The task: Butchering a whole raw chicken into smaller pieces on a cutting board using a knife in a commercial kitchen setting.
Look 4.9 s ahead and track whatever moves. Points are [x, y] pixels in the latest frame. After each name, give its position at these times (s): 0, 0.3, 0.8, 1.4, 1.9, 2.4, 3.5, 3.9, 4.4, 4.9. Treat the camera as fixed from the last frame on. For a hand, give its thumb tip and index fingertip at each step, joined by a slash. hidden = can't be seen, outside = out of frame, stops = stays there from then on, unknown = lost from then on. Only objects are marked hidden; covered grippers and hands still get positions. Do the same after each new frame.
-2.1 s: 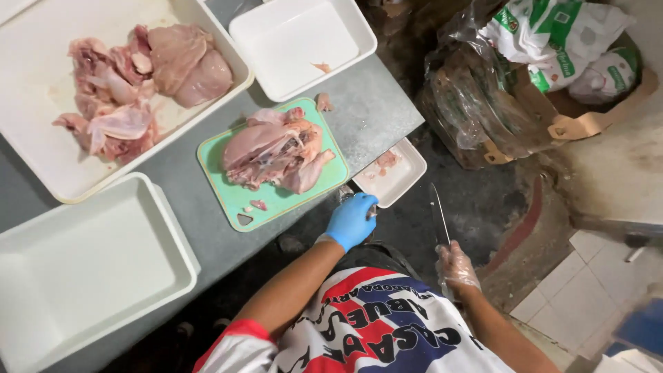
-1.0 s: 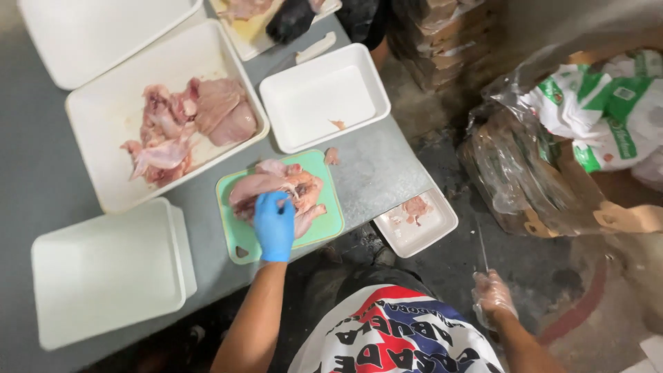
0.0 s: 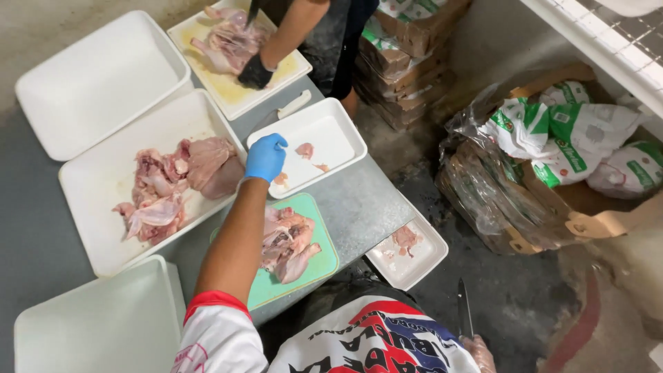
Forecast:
whole raw chicken: [284, 243] [285, 245] [270, 250] [268, 248] [261, 246] [251, 252] [263, 242] [259, 247] stops
long butcher knife: [465, 314] [486, 302] [487, 312] [399, 266] [267, 252] [317, 270] [272, 251] [294, 262] [291, 266] [287, 269]
left hand: [274, 151]/[286, 147] [284, 238]/[270, 220] [271, 251]/[253, 262] [272, 259]/[257, 262] [266, 259]/[258, 262] [256, 265]/[229, 245] [256, 256]/[250, 256] [251, 258]/[249, 257] [250, 258]/[249, 256] [248, 267]/[248, 264]
right hand: [461, 334]/[475, 336] [486, 326]/[496, 323] [491, 340]/[492, 336] [422, 285]/[416, 283] [292, 281]/[296, 267] [337, 289]/[349, 279] [290, 264]/[302, 261] [318, 285]/[315, 269] [313, 293]/[311, 276] [309, 294]/[309, 283]

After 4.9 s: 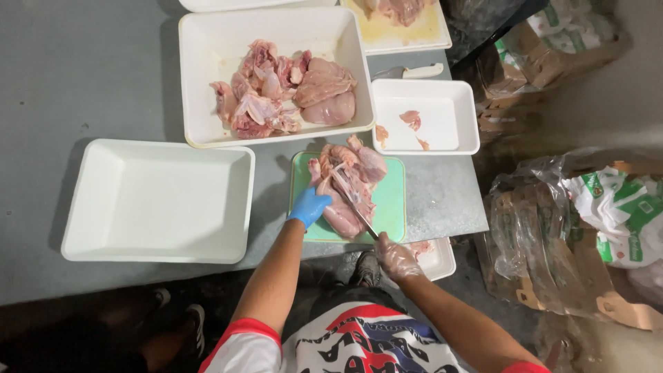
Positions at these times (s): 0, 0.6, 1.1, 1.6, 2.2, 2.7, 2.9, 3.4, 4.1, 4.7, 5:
whole raw chicken: [346, 186] [344, 184] [346, 185] [346, 183] [346, 185] [348, 187] [348, 187] [353, 187] [357, 189] [358, 174] [360, 176]
long butcher knife: [360, 216] [348, 201] [352, 204] [352, 207] [361, 215] [371, 228] [366, 224] [368, 220] [376, 204] [372, 184] [374, 199]
left hand: [337, 197]/[327, 194] [330, 204]/[323, 201] [331, 205]/[325, 201] [330, 208]/[326, 203] [330, 210]/[328, 201] [329, 215]/[327, 203] [328, 217]/[328, 206] [328, 219]/[331, 207] [334, 209]/[338, 193] [325, 208]/[318, 194] [346, 207]/[336, 193]
right hand: [375, 247]/[374, 237] [378, 226]/[376, 216] [378, 231]/[379, 226] [373, 235]/[376, 229] [379, 230]/[387, 233] [398, 255]/[399, 244] [392, 255]/[396, 246] [393, 244]/[394, 241] [401, 230]/[400, 218] [388, 204]/[390, 207] [393, 221]/[395, 222]

